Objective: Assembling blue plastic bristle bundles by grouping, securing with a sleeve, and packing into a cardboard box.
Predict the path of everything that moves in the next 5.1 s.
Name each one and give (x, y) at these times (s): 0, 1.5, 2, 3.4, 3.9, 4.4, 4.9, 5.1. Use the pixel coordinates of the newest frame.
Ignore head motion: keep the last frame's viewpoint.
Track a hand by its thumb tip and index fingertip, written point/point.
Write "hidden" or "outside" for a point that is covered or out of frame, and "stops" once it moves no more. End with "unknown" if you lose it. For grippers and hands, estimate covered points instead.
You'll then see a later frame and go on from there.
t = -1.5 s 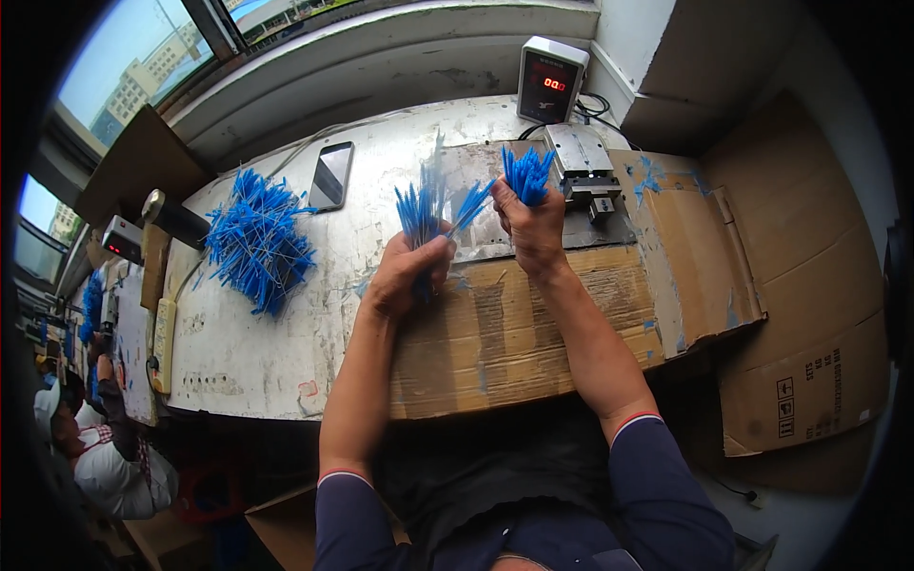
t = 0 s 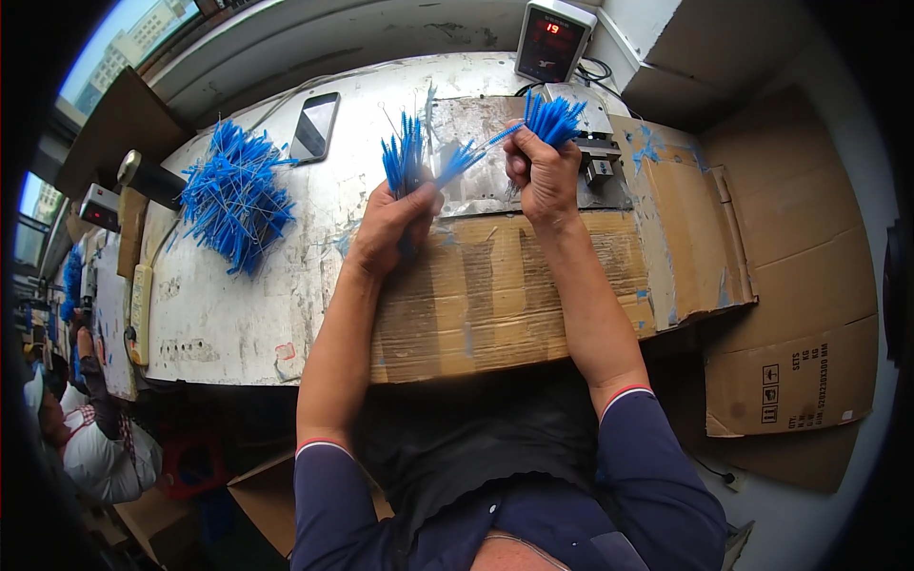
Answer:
loose bunch of blue bristles: (407, 178) (390, 172) (403, 166) (365, 164) (401, 174) (407, 178) (383, 168) (369, 166)
thick bundle of blue bristles: (551, 128) (506, 146) (518, 149) (479, 161) (476, 158) (501, 153) (475, 178) (466, 194)
left hand: (430, 187)/(430, 183) (410, 174)/(413, 169) (424, 172)/(428, 166) (390, 168)/(393, 166) (425, 180)/(429, 181) (434, 183)/(437, 186) (410, 173)/(416, 178) (397, 168)/(402, 173)
right hand: (517, 125)/(515, 127) (472, 155)/(473, 157) (478, 147)/(478, 149) (469, 173)/(465, 169) (445, 173)/(448, 169) (466, 155)/(469, 153) (486, 178)/(472, 169) (486, 193)/(470, 188)

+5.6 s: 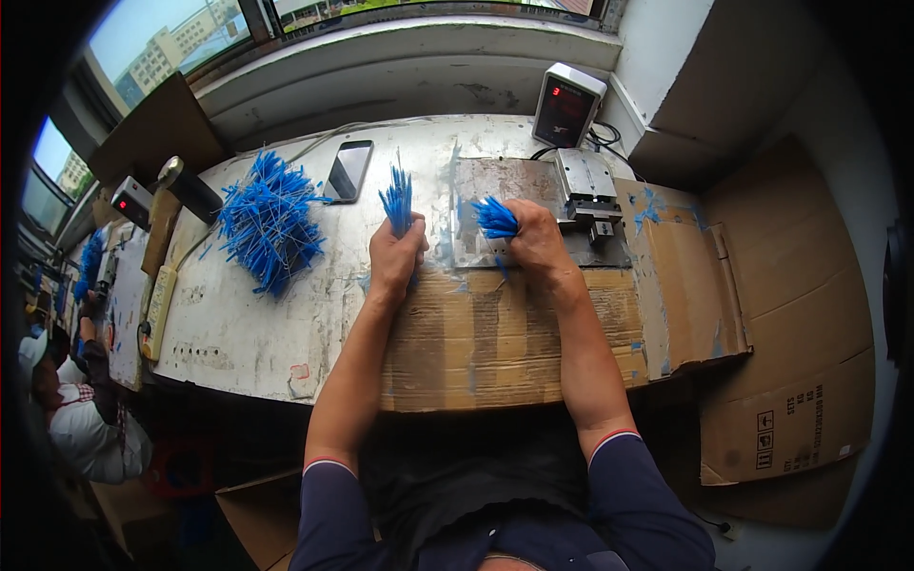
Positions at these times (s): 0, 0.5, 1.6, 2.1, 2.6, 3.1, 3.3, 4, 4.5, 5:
loose bunch of blue bristles: (398, 210) (459, 194) (428, 190) (422, 204) (449, 212) (442, 210) (441, 205) (413, 219) (439, 230) (423, 228)
thick bundle of blue bristles: (500, 220) (486, 247) (519, 208) (476, 244) (519, 203) (481, 226) (483, 229) (499, 217) (495, 218) (562, 199)
left hand: (423, 218)/(424, 219) (458, 201)/(444, 196) (452, 212)/(449, 210) (444, 230)/(444, 227) (457, 236)/(456, 232) (447, 229)/(451, 217) (450, 224)/(452, 207) (434, 226)/(437, 229) (460, 248)/(459, 249) (450, 235)/(454, 237)
right hand: (511, 228)/(501, 218) (504, 252)/(489, 246) (506, 214)/(501, 200) (473, 250)/(461, 232) (506, 202)/(489, 207) (463, 246)/(463, 234) (464, 248)/(463, 237) (471, 225)/(472, 219) (466, 224)/(472, 218) (527, 187)/(526, 188)

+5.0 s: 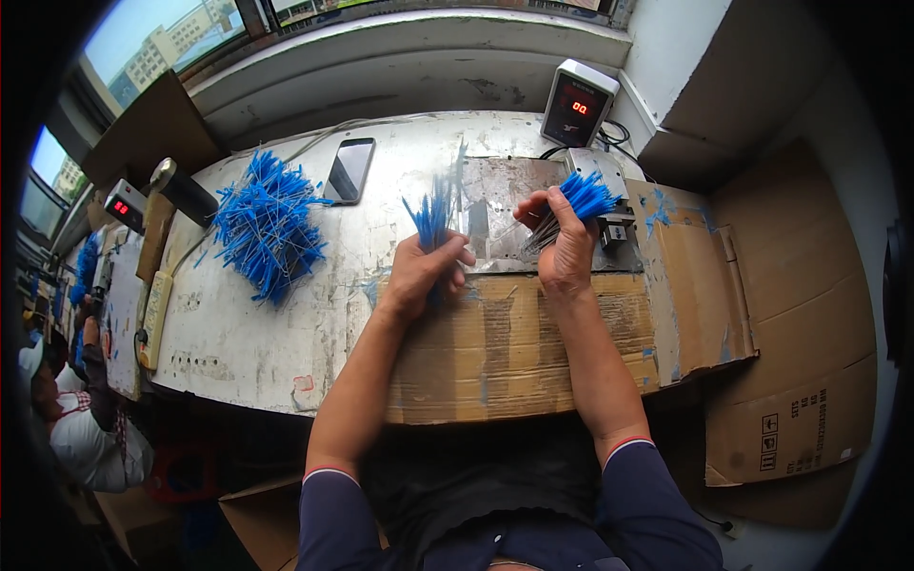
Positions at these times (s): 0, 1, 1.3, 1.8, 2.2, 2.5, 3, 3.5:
loose bunch of blue bristles: (431, 233) (435, 232) (417, 222) (408, 220) (445, 242) (457, 248) (452, 252) (474, 259)
thick bundle of blue bristles: (577, 204) (584, 202) (550, 214) (487, 244) (537, 204) (548, 201) (514, 213) (555, 202)
left hand: (460, 240)/(464, 242) (460, 247)/(463, 248) (451, 233)/(452, 227) (441, 236)/(440, 238) (466, 261)/(470, 265) (476, 278)/(479, 281) (474, 282)/(477, 283) (491, 284)/(491, 285)
right hand: (542, 191)/(540, 191) (557, 192)/(561, 196) (525, 205)/(528, 208) (483, 238)/(480, 222) (505, 209)/(504, 207) (521, 199)/(522, 200) (486, 224)/(493, 224) (528, 205)/(538, 208)

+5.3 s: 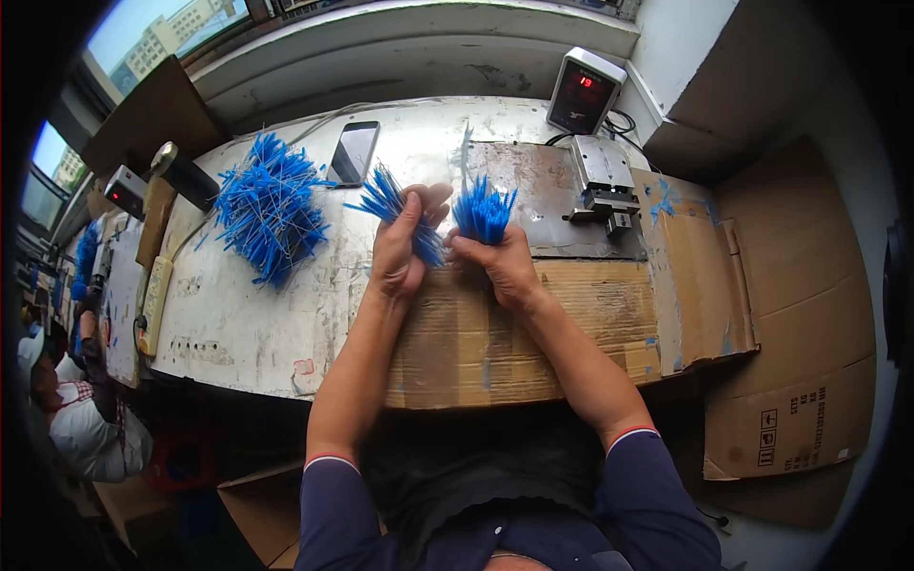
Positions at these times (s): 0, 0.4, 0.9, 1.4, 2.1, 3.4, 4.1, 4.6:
loose bunch of blue bristles: (400, 214) (406, 213) (385, 208) (439, 227) (456, 230) (440, 221) stops
thick bundle of blue bristles: (484, 220) (477, 224) (507, 208) (525, 200) (537, 201) (540, 197) stops
left hand: (412, 195)/(424, 190) (422, 199)/(441, 192) (400, 190)/(416, 183) (454, 221)/(474, 233) (476, 242)/(483, 234) (465, 229)/(465, 224) (461, 224)/(461, 225) (460, 221)/(462, 223)
right hand: (456, 240)/(455, 231) (451, 247)/(449, 234) (473, 229)/(473, 219) (489, 203)/(490, 204) (504, 202)/(504, 204) (506, 196)/(505, 197) (505, 199)/(506, 195) (512, 195)/(511, 195)

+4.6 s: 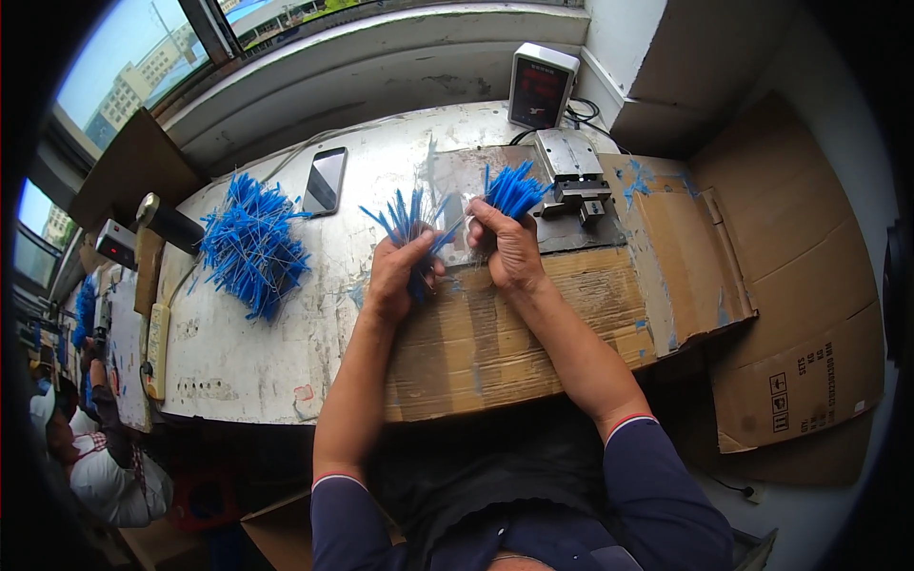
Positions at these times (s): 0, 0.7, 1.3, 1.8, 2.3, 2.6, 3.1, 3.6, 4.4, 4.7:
loose bunch of blue bristles: (406, 233) (420, 237) (422, 236) (378, 223) (420, 227) (421, 227) (410, 229) (431, 241) (430, 246) (407, 236)
thick bundle of blue bristles: (510, 198) (506, 195) (505, 192) (546, 178) (512, 195) (509, 198) (525, 187) (493, 198) (490, 201) (503, 193)
left hand: (431, 233)/(435, 234) (443, 250)/(441, 245) (445, 246)/(443, 250) (402, 224)/(407, 225) (440, 235)/(444, 239) (442, 236)/(445, 235) (432, 230)/(440, 235) (446, 246)/(462, 258) (447, 258)/(465, 265) (440, 243)/(445, 225)
right hand: (478, 200)/(478, 200) (477, 204)/(472, 201) (478, 207)/(481, 212) (519, 186)/(521, 192) (478, 203)/(478, 204) (474, 206)/(474, 202) (496, 192)/(494, 193) (464, 214)/(466, 215) (461, 226)/(463, 221) (472, 208)/(475, 211)

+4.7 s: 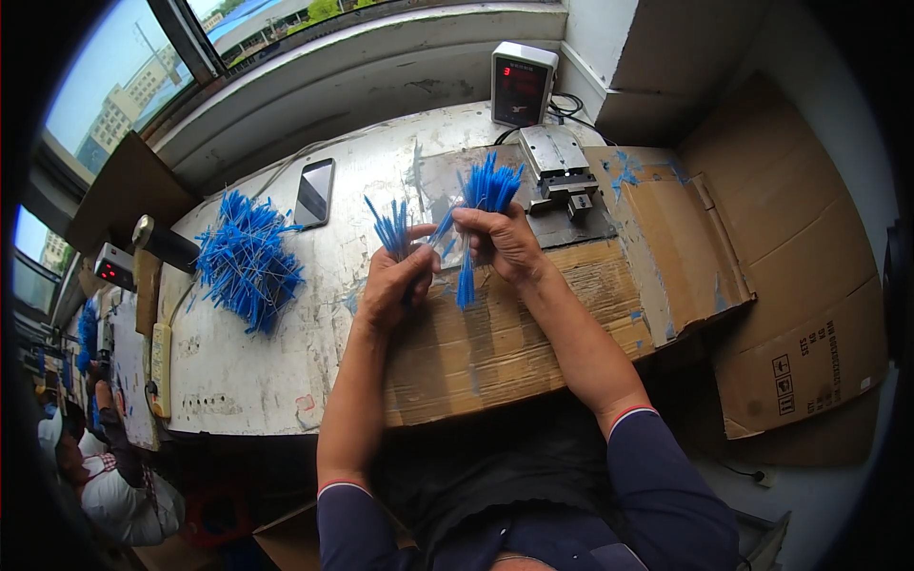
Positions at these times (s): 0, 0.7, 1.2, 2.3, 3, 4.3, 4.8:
loose bunch of blue bristles: (397, 243) (401, 240) (402, 238) (387, 240) (369, 243) (383, 238) (417, 246)
thick bundle of blue bristles: (488, 194) (484, 199) (482, 200) (508, 196) (486, 196) (451, 220) (469, 209)
left hand: (429, 248)/(433, 229) (429, 246)/(431, 238) (430, 244)/(430, 237) (415, 236)/(417, 220) (398, 244)/(406, 245) (411, 237)/(425, 235) (436, 250)/(447, 262)
right hand: (458, 211)/(461, 214) (453, 214)/(457, 218) (452, 216)/(456, 216) (480, 196)/(484, 198) (455, 214)/(455, 217) (431, 247)/(426, 240) (442, 231)/(446, 232)

